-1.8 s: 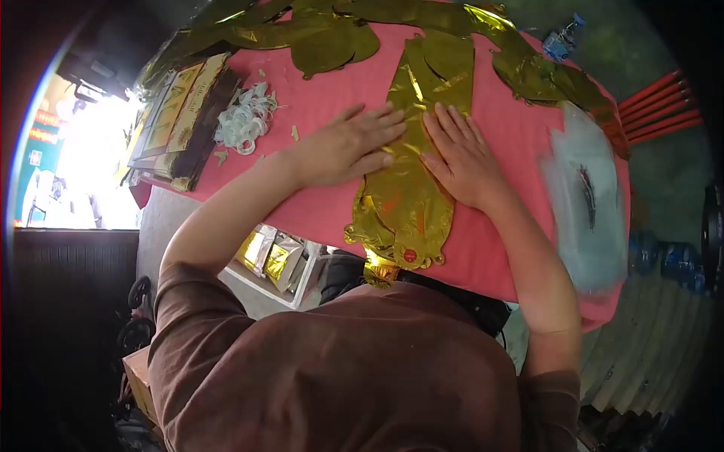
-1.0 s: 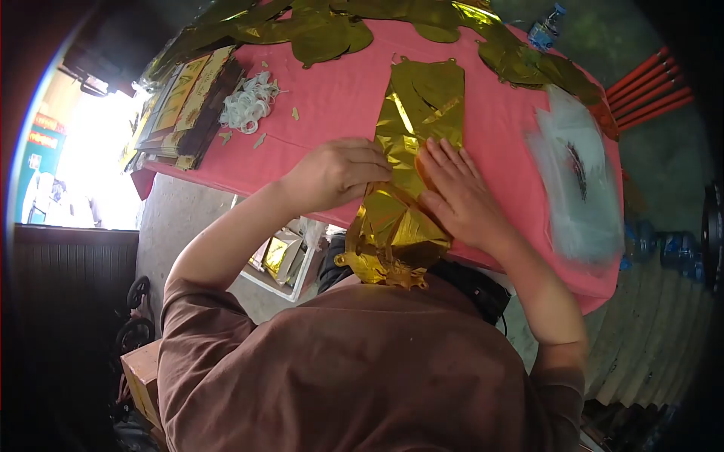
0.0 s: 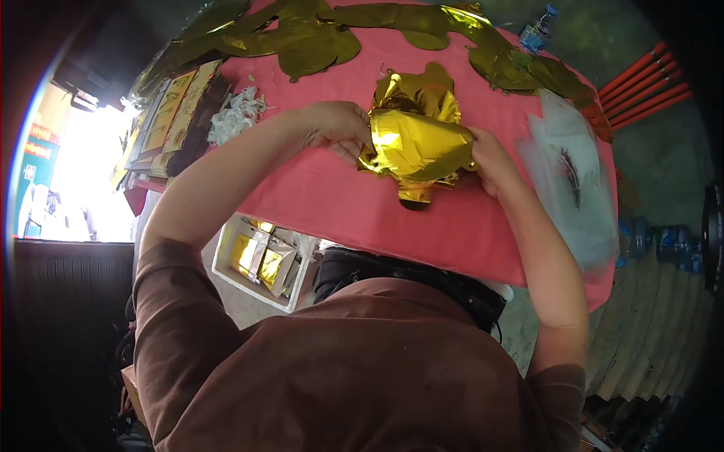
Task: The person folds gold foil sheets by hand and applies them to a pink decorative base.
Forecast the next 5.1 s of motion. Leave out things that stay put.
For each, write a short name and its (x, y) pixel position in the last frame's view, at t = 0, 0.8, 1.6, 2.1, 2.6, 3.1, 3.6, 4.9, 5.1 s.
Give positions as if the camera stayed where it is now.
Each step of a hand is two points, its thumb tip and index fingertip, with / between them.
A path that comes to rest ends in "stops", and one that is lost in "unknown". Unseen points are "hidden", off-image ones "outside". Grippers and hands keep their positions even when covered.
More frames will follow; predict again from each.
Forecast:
gold foil sheet: (416, 138) (411, 127) (410, 129) (411, 129) (409, 122) (405, 124) (406, 121) stops
left hand: (377, 146)/(378, 145) (379, 144)/(375, 143) (353, 122)/(355, 114) (369, 190)/(381, 162) (367, 189)/(383, 162) (352, 143)/(369, 124) (362, 126)/(369, 111) (389, 155)/(405, 124) (385, 184)/(396, 143)
right hand: (449, 137)/(439, 130) (438, 101)/(446, 118) (441, 155)/(452, 168) (440, 156)/(452, 168) (416, 161)/(419, 124) unknown

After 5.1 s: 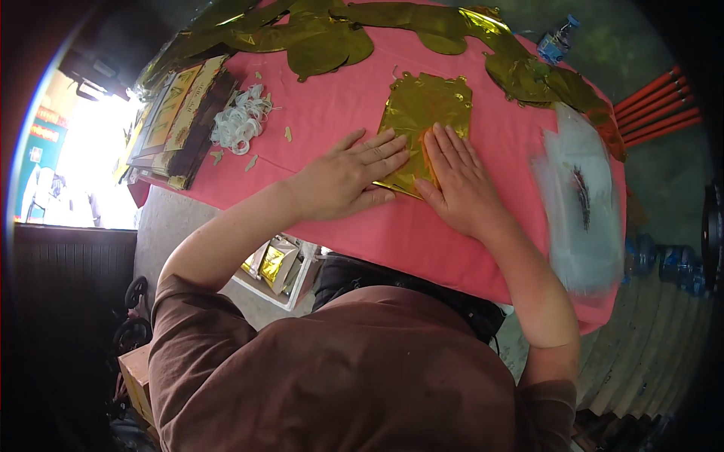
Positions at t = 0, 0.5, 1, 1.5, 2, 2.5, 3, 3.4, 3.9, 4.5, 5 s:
gold foil sheet: (423, 132) (423, 132) (420, 134) (419, 133) (421, 129) (420, 132) (425, 159) (425, 176) (415, 200) stops
left hand: (391, 197)/(405, 153) (399, 162)/(407, 123) (404, 98)/(397, 65) (398, 101)/(382, 86) (409, 89)/(395, 90) (405, 108)/(402, 106) (399, 136)/(400, 131) (389, 146)/(382, 141) (381, 152)/(393, 149) (370, 186)/(384, 173) (363, 188)/(385, 173)

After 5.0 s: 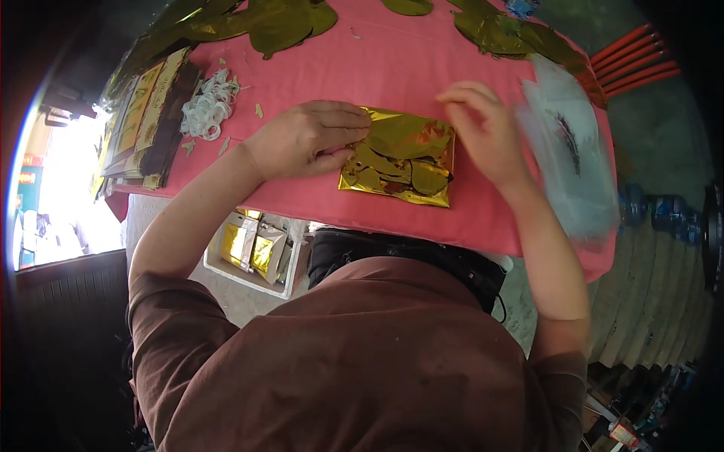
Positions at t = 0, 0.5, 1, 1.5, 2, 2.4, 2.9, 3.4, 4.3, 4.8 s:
gold foil sheet: (399, 157) (385, 158) stops
left hand: (343, 152)/(364, 132) (347, 154)/(363, 135) (325, 138)/(337, 126) (343, 112)/(358, 106) (350, 121)/(365, 107) (349, 124)/(356, 113) (346, 116)/(360, 104) (347, 121)/(359, 108) (348, 137)/(359, 128) (351, 133)/(364, 124)
right hand: (453, 113)/(443, 101) (399, 153)/(404, 106) (397, 158)/(404, 107) unknown

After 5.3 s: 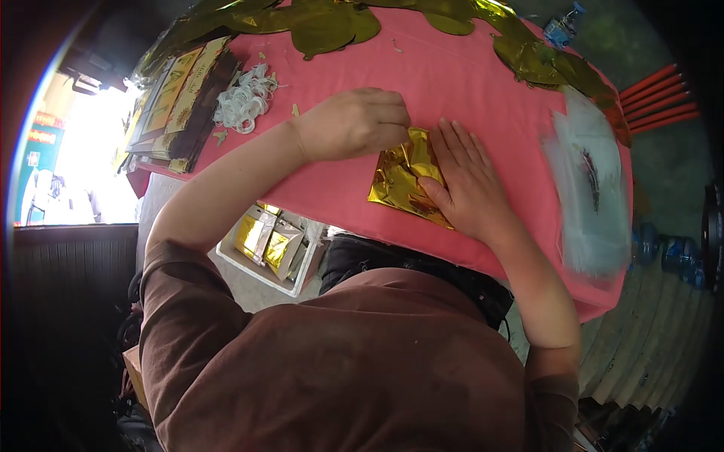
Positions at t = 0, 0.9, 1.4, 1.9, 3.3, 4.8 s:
gold foil sheet: (411, 176) (409, 174) (413, 173) (409, 215) (485, 112) (496, 108)
left hand: (390, 145)/(395, 137) (377, 184)/(397, 152) (371, 203)/(399, 151) (375, 231)/(396, 190) (431, 124)/(444, 120) unknown

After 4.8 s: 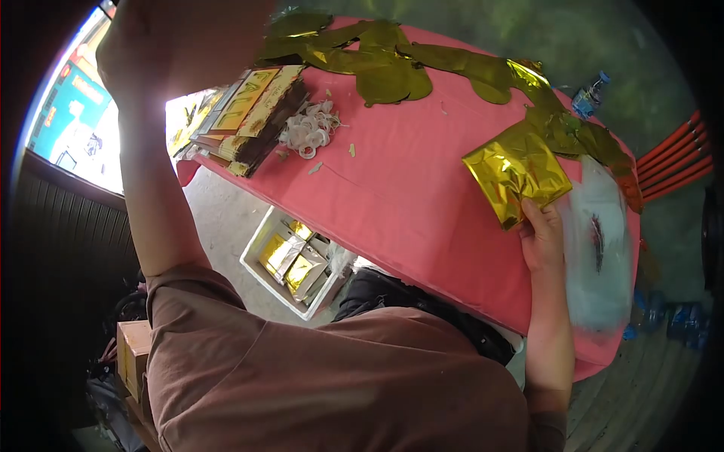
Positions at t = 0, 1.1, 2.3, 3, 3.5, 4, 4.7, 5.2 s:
gold foil sheet: (517, 173) (524, 172) (540, 169) (537, 173) (536, 172) (537, 172) (547, 173) (545, 172)
cardboard backing card: (204, 40) (455, 200) stops
white ribbon coil with loose string: hidden hidden (407, 165) (408, 165) (408, 165) (409, 164) (485, 197) (484, 192)
white ribbon coil: hidden hidden (401, 155) (375, 109) hidden hidden (333, 158) (333, 158)
left hand: outside (336, 99)/(327, 94) (386, 143)/(390, 135) (373, 109)/(370, 120) (341, 130)/(351, 106) (403, 163)/(406, 157) (477, 196)/(481, 180) (480, 201)/(478, 181)
right hand: (528, 202)/(525, 190) (536, 203)/(531, 191) (549, 199)/(546, 190) (546, 201)/(543, 192) (545, 201)/(543, 190) (546, 199)/(543, 190) (554, 198)/(551, 192) (552, 197)/(550, 190)

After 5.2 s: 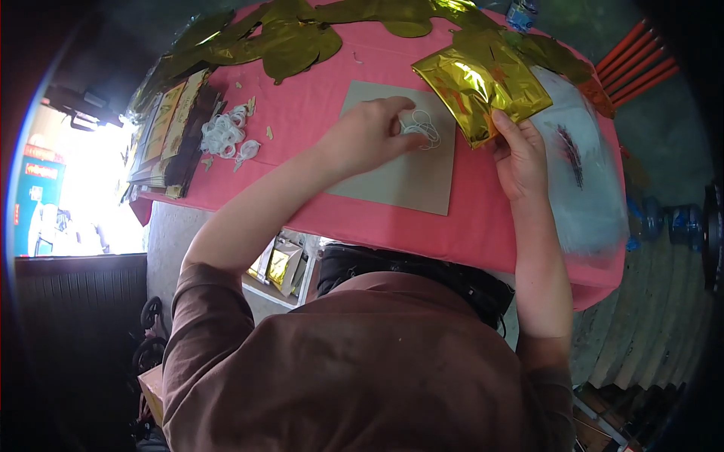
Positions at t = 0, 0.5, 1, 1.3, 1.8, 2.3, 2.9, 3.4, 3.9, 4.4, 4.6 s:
gold foil sheet: (482, 88) (434, 110) (416, 139) (411, 143) stops
left hand: (414, 140)/(407, 119) (353, 113)/(350, 94) (413, 153)/(422, 123) (414, 169)/(433, 128) (415, 169)/(430, 130) (413, 114)/(422, 99) (420, 105)/(418, 97) (408, 151)/(422, 124) (365, 161)/(394, 114) (397, 183)/(414, 133) (398, 182)/(414, 133)
right hand: (498, 114)/(495, 107) (462, 127)/(460, 129) (433, 148)/(433, 152) (430, 151)/(434, 135) (438, 164)/(451, 118) (428, 175)/(444, 129) (424, 181)/(443, 133) (423, 181)/(444, 133) unknown

